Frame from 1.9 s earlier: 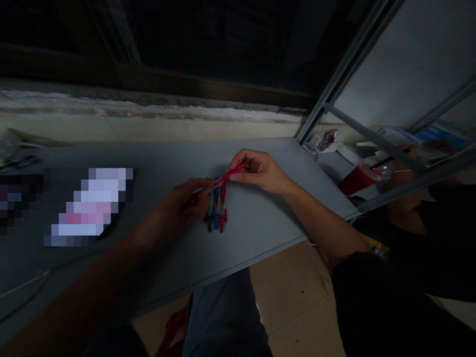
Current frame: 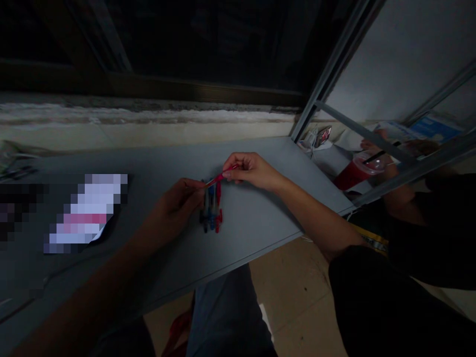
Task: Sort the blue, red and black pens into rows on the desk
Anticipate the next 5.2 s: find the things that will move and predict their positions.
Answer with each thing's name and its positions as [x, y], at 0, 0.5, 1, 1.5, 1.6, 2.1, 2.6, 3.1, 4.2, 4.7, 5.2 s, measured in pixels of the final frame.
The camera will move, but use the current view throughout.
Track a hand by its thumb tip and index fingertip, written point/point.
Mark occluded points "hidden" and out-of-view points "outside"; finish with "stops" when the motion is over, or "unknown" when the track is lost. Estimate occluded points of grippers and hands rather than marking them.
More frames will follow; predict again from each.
red pen: [213, 181] [212, 181] [212, 178] [214, 176] [215, 177] [215, 177] [211, 188] [210, 184] [213, 191] [226, 199] [223, 200]
left hand: [204, 193]/[206, 195] [204, 195]/[207, 193] [203, 195]/[207, 192] [203, 196]/[207, 195] [203, 196]/[207, 195] [203, 194]/[207, 195] [205, 196]/[210, 193] [202, 194]/[208, 193] [205, 200]/[211, 194] [230, 233]/[229, 230] [233, 236]/[233, 215]
right hand: [220, 177]/[226, 174] [225, 164]/[226, 160] [225, 162]/[228, 161] [229, 157]/[231, 157] [229, 156]/[232, 156] [229, 156]/[232, 152] [218, 173]/[231, 184] [220, 176]/[227, 181] [219, 175]/[241, 188] [218, 169]/[234, 182] [216, 178]/[229, 190]

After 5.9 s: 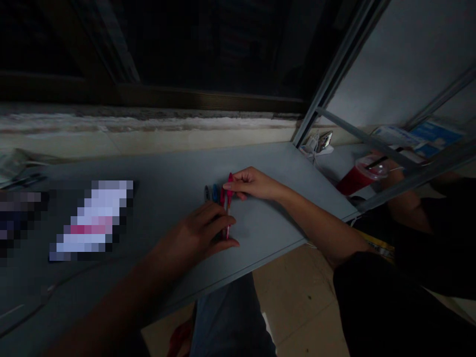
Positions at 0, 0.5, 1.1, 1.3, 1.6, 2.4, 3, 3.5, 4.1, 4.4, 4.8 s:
red pen: [228, 206] [229, 205] [228, 206] [229, 205] [231, 206] [248, 206] stops
red pen: [222, 201] [222, 201] [222, 201] [222, 201] [222, 201] [224, 198] [230, 197] [229, 194] [221, 192] [220, 190] [223, 193]
left hand: [237, 242]/[233, 227] [237, 241]/[234, 225] [237, 240]/[234, 226] [234, 236]/[233, 227] [237, 238]/[236, 220] [220, 213]/[212, 221] [221, 211]/[215, 214] [214, 206]/[215, 215] [211, 203]/[210, 214] [211, 203]/[211, 213] [213, 208]/[217, 215]
right hand: [222, 187]/[235, 196] [221, 185]/[238, 194] [221, 186]/[236, 195] [221, 187]/[235, 196] [223, 185]/[238, 194] [226, 177]/[245, 189] [224, 178]/[247, 197] [229, 196]/[241, 195] [231, 187]/[233, 180] [232, 183]/[235, 177] [242, 184]/[249, 175]

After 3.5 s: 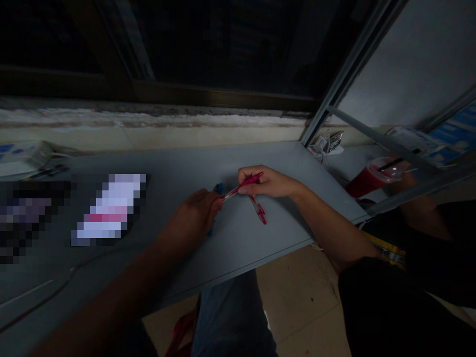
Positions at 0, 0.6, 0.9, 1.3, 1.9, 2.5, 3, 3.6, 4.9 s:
red pen: [237, 189] [228, 188] [228, 186] [231, 188] [233, 183] [227, 190] [224, 188] [222, 186] [237, 199]
left hand: [222, 201]/[222, 211] [219, 198]/[217, 209] [218, 198]/[219, 208] [221, 203]/[224, 211] [221, 206]/[220, 213] [221, 203]/[221, 208] [216, 196]/[219, 206] [215, 192]/[216, 202] [243, 231]/[241, 230]
right hand: [237, 191]/[248, 191] [238, 183]/[240, 176] [239, 180]/[242, 174] [250, 181]/[256, 172] [250, 156]/[252, 148] [238, 173]/[241, 169] [238, 178]/[240, 174] [236, 175]/[241, 178] [231, 180]/[245, 191]

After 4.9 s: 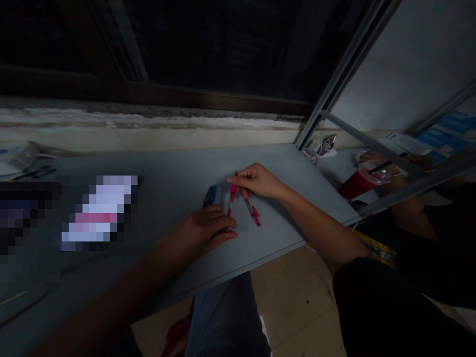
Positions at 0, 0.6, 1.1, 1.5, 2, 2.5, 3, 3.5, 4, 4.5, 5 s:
red pen: [231, 202] [231, 204] [233, 204] [236, 203] [236, 204] [237, 204] [237, 204] [242, 206] [245, 209] [242, 212] [239, 212]
blue pen: [210, 200] [210, 200] [210, 200] [210, 200] [210, 200] [210, 200] [210, 200] [210, 200] [215, 208] [212, 203] [232, 195]
left hand: [236, 235]/[235, 233] [239, 235]/[234, 238] [238, 233]/[236, 236] [237, 230]/[244, 231] [237, 231]/[242, 234] [236, 230]/[244, 233] [236, 229]/[243, 233] [238, 231]/[248, 222] [215, 213]/[207, 212] [214, 210]/[206, 218] [225, 212]/[224, 199]
right hand: [225, 183]/[239, 194] [223, 184]/[239, 196] [224, 185]/[241, 195] [225, 183]/[241, 194] [225, 184]/[242, 194] [225, 186]/[241, 196] [226, 186]/[241, 196] [228, 186]/[245, 194] [235, 203]/[247, 197] [230, 204]/[242, 199] [226, 178]/[248, 194]

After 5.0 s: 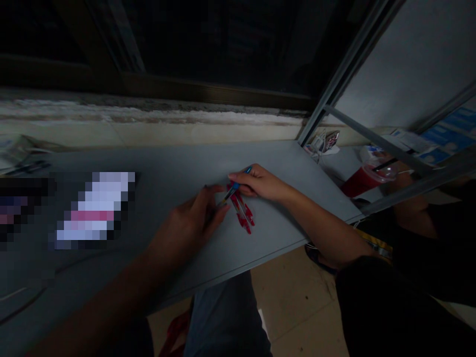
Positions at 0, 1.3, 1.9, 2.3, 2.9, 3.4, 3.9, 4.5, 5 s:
blue pen: [231, 191] [229, 186] [230, 194] [223, 190] [222, 187] [224, 183] [217, 188] [218, 190] [217, 184]
left hand: [224, 209]/[223, 196] [201, 205]/[221, 189] [222, 207]/[215, 217] [215, 202]/[208, 210] [214, 202]/[213, 203] [216, 204]/[217, 202] [214, 199]/[215, 196] [214, 198]/[215, 195] [212, 195]/[213, 192]
right hand: [226, 174]/[248, 191] [224, 166]/[250, 187] [225, 196]/[241, 196] [229, 188]/[231, 179] [233, 179]/[235, 167] [239, 157]/[239, 153] [228, 173]/[239, 180] [228, 174]/[236, 181] [230, 179]/[234, 177]

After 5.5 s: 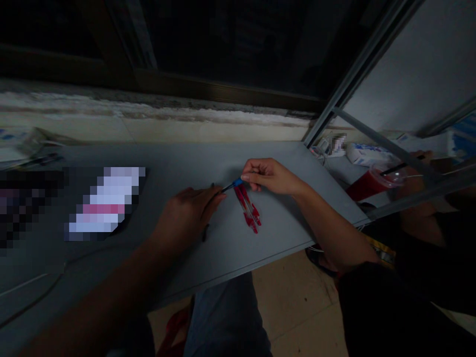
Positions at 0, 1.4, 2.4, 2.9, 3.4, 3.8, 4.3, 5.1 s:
blue pen: [227, 187] [241, 202] [240, 203] [234, 202] [233, 207] [241, 212] stops
black pen: [207, 213] [207, 213] [207, 213] [207, 213] [207, 213] [207, 213] [219, 190] [235, 186]
left hand: [223, 198]/[223, 193] [239, 233]/[247, 228] [236, 232]/[242, 232] [238, 229]/[239, 229] [240, 234]/[239, 234] [239, 229]/[241, 218] [220, 200]/[215, 204] [224, 198]/[225, 203]
right hand: [238, 178]/[246, 183] [232, 189]/[247, 191] [230, 192]/[249, 193] [231, 182]/[241, 190] [233, 183]/[240, 190] [233, 184]/[241, 191] [231, 193]/[249, 198] [238, 189]/[246, 185]

